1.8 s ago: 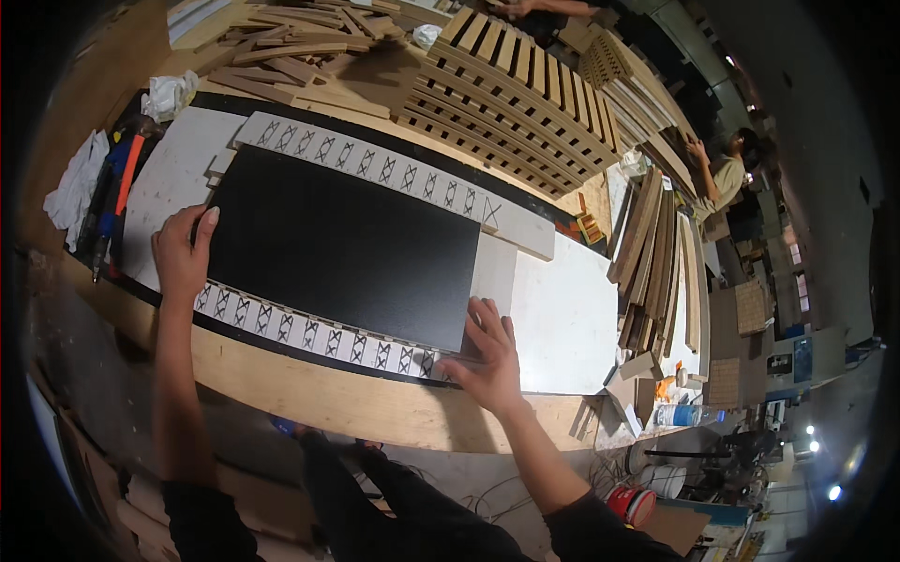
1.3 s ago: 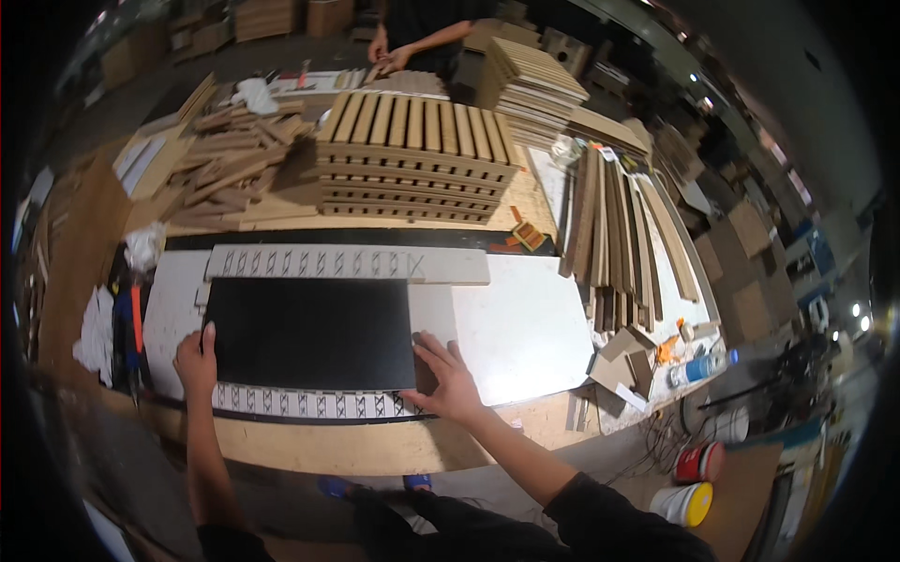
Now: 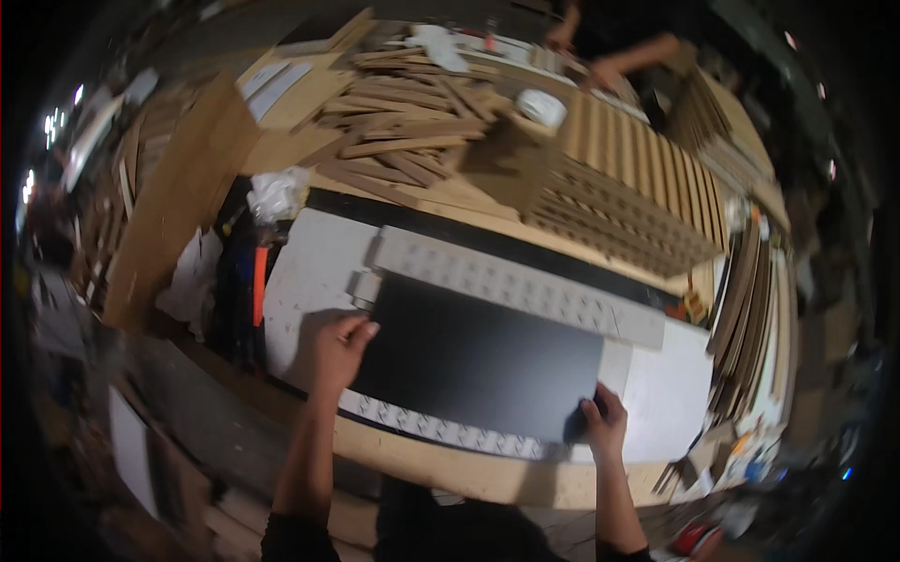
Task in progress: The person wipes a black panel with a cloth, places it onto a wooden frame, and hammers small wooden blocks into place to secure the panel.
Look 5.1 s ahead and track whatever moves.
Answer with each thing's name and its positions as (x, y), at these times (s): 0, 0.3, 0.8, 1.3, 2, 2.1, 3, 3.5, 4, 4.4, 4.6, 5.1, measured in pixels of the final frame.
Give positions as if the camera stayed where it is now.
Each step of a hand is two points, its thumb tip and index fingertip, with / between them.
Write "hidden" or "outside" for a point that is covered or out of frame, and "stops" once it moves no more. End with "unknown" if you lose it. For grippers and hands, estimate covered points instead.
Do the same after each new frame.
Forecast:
black rectangular panel: (481, 360) (496, 369) (518, 381) (513, 383) (511, 370) (505, 369) (491, 365) (488, 363) (501, 367) (498, 364) (493, 365) (479, 358)
left hand: (372, 326)/(365, 322) (389, 348)/(382, 335) (392, 360)/(382, 341) (391, 383)/(380, 356) (396, 364)/(384, 337) (396, 359)/(383, 334) (390, 352)/(381, 332) (391, 347)/(382, 331) (400, 352)/(387, 333) (395, 349)/(385, 330) (392, 346)/(385, 330) (378, 329)/(370, 316)
right hand: (583, 401)/(593, 383) (614, 407)/(616, 396) (630, 430)/(631, 419) (621, 428)/(625, 418) (619, 406)/(625, 379) (618, 406)/(622, 378) (601, 399)/(612, 374) (603, 392)/(609, 368) (614, 392)/(615, 372) (620, 391)/(614, 379) (614, 393)/(615, 375) (595, 378)/(599, 360)

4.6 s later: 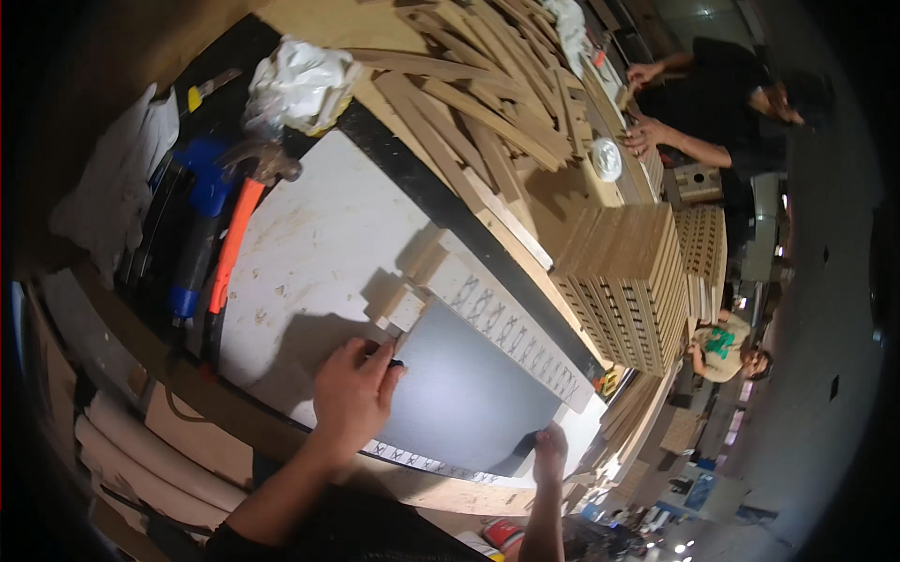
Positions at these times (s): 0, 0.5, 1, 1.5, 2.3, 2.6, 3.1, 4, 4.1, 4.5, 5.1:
black rectangular panel: (465, 393) (456, 383) (462, 370) (468, 382) (479, 375) (475, 379) (467, 384) (477, 395) (471, 387) (457, 376) (466, 384)
left hand: (396, 368)/(391, 346) (384, 345)/(376, 322) (394, 328)/(379, 311) (342, 396)/(335, 370) (350, 385)/(357, 355) (342, 402)/(335, 386) (356, 405)/(339, 385) (392, 379)/(386, 364) (387, 376)/(381, 363) (385, 339)/(374, 325) (357, 305)/(341, 297)
right hand: (538, 435)/(542, 418) (525, 415)/(531, 400) (532, 406)/(537, 387) (546, 403)/(547, 386) (551, 401)/(551, 383) (549, 402)/(551, 384) (547, 410)/(549, 397) (549, 430)/(548, 421) (550, 428)/(547, 417) (534, 425)/(546, 409) (495, 453)/(524, 435)

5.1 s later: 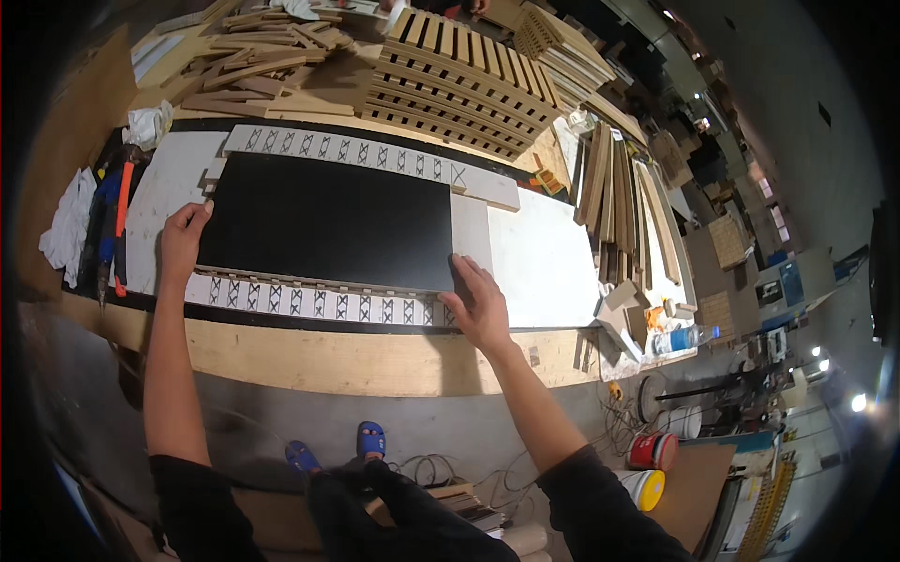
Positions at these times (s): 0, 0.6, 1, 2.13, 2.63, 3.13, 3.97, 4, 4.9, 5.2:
black rectangular panel: (326, 221) (313, 220) (304, 223) (280, 216) (277, 215) (269, 220) (331, 225) (328, 223) (345, 224) (343, 221)
left hand: (211, 206)/(209, 218) (209, 198)/(212, 207) (202, 205)/(217, 203) (226, 265)/(219, 200) (231, 253)/(226, 191) (218, 250)/(214, 191) (232, 213)/(228, 222) (227, 215)/(223, 225) (192, 203)/(193, 226) (196, 201)/(189, 228)
right hand: (444, 296)/(459, 257) (300, 293)/(305, 236) (253, 269)/(253, 221) (261, 271)/(258, 216) (271, 265)/(262, 212) (269, 263)/(260, 211) (453, 260)/(462, 259) (450, 263)/(459, 261) (438, 302)/(444, 280) (432, 297)/(442, 272)

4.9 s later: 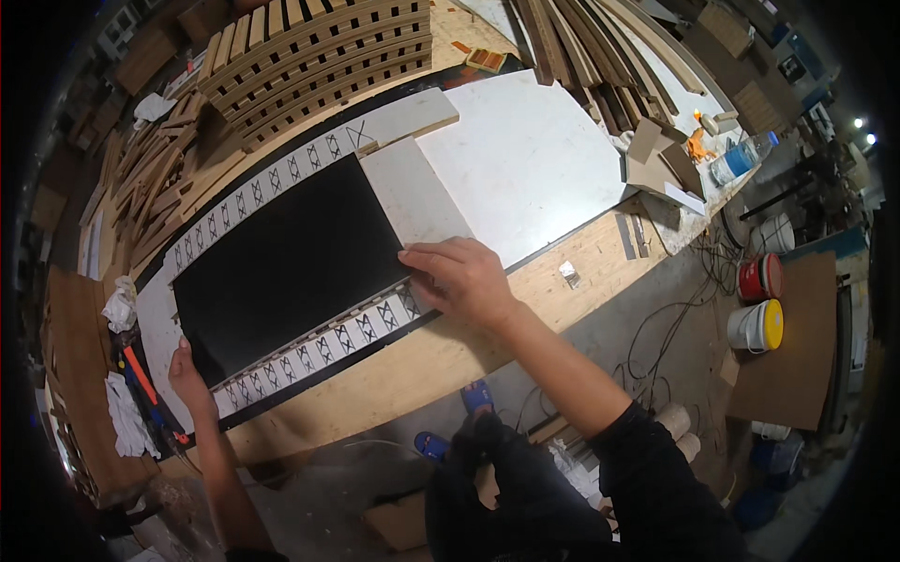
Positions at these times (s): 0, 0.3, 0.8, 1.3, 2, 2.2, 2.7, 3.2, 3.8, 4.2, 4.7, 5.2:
orange-handled claw hammer: (145, 382) (145, 382) (145, 382) (145, 382) (161, 379) (157, 364) (183, 344) (194, 325) (253, 268) (276, 247) (215, 417) (267, 379)
left hand: (181, 339)/(197, 351) (184, 333)/(196, 354) (189, 333)/(199, 347) (210, 334)/(215, 341) (170, 392)/(161, 373) (170, 377)/(153, 350) (193, 361)/(178, 332) (196, 343)/(187, 309) (248, 288)/(248, 245) (270, 266)/(272, 226) (222, 435)/(203, 394) (270, 406)/(248, 360)
right hand: (420, 282)/(407, 259) (410, 281)/(405, 248) (400, 244)/(409, 243) (272, 309)/(250, 267) (244, 326)/(234, 285) (240, 318)/(252, 311) (238, 319)/(257, 319) (257, 330)/(252, 304) (320, 312)/(298, 277) (311, 314)/(291, 282) (356, 324)/(308, 260) (352, 315)/(307, 253)

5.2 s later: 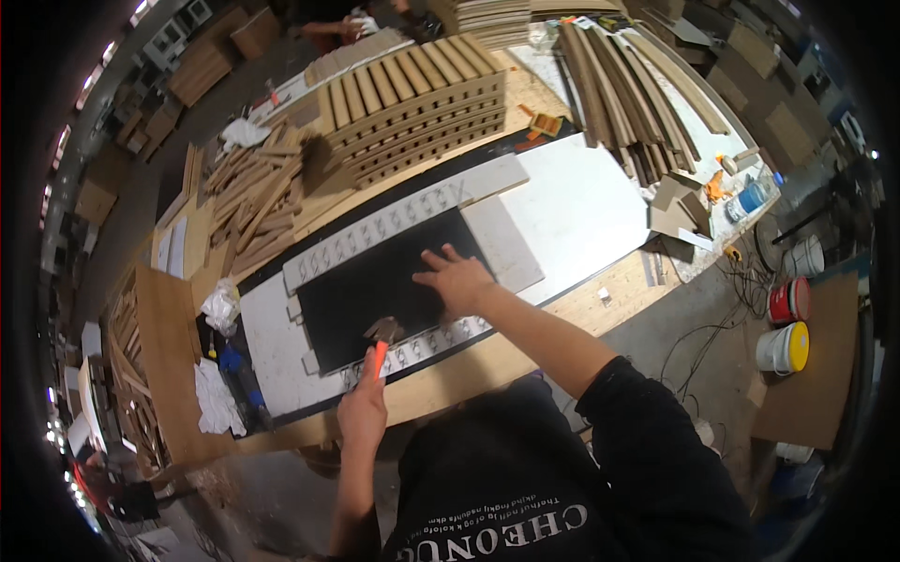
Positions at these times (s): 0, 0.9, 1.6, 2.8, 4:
orange-handled claw hammer: (377, 365) (432, 334) (324, 370) (265, 378) (265, 378)
left hand: (380, 385)/(367, 351) (439, 349)/(431, 315) (335, 388)/(311, 362) (351, 364)/(318, 331) (345, 356)/(336, 324)
right hand: (448, 320)/(414, 274) (461, 282)/(473, 257) (478, 277)/(489, 247) (493, 292)/(498, 252) (381, 346)/(373, 326)

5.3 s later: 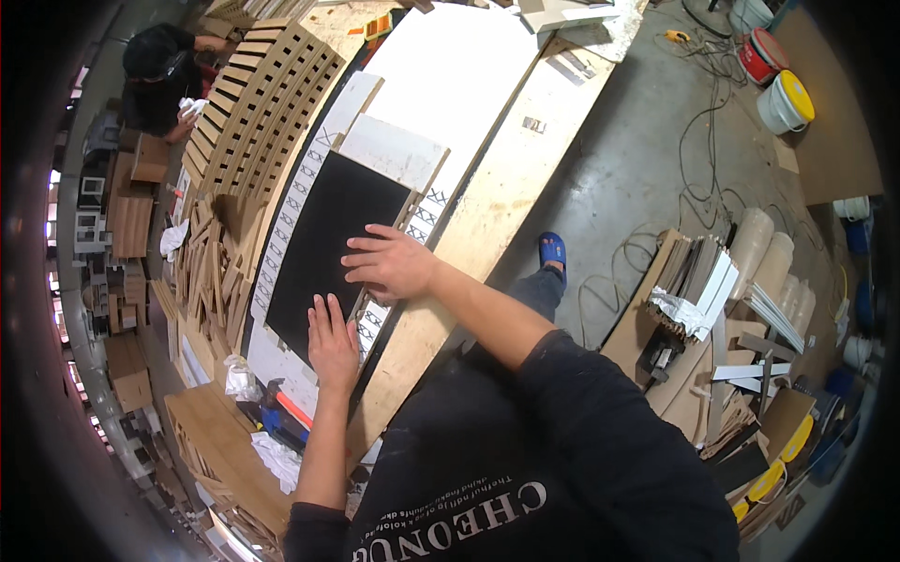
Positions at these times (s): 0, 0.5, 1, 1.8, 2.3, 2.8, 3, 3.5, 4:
right hand: (372, 290)/(351, 278) (379, 269)/(359, 256) (391, 254)/(366, 236) (409, 234)/(388, 196) (402, 238)/(388, 196) (409, 230)/(391, 194) (411, 219)/(394, 195) (419, 211)/(407, 192) (433, 196)/(418, 180)

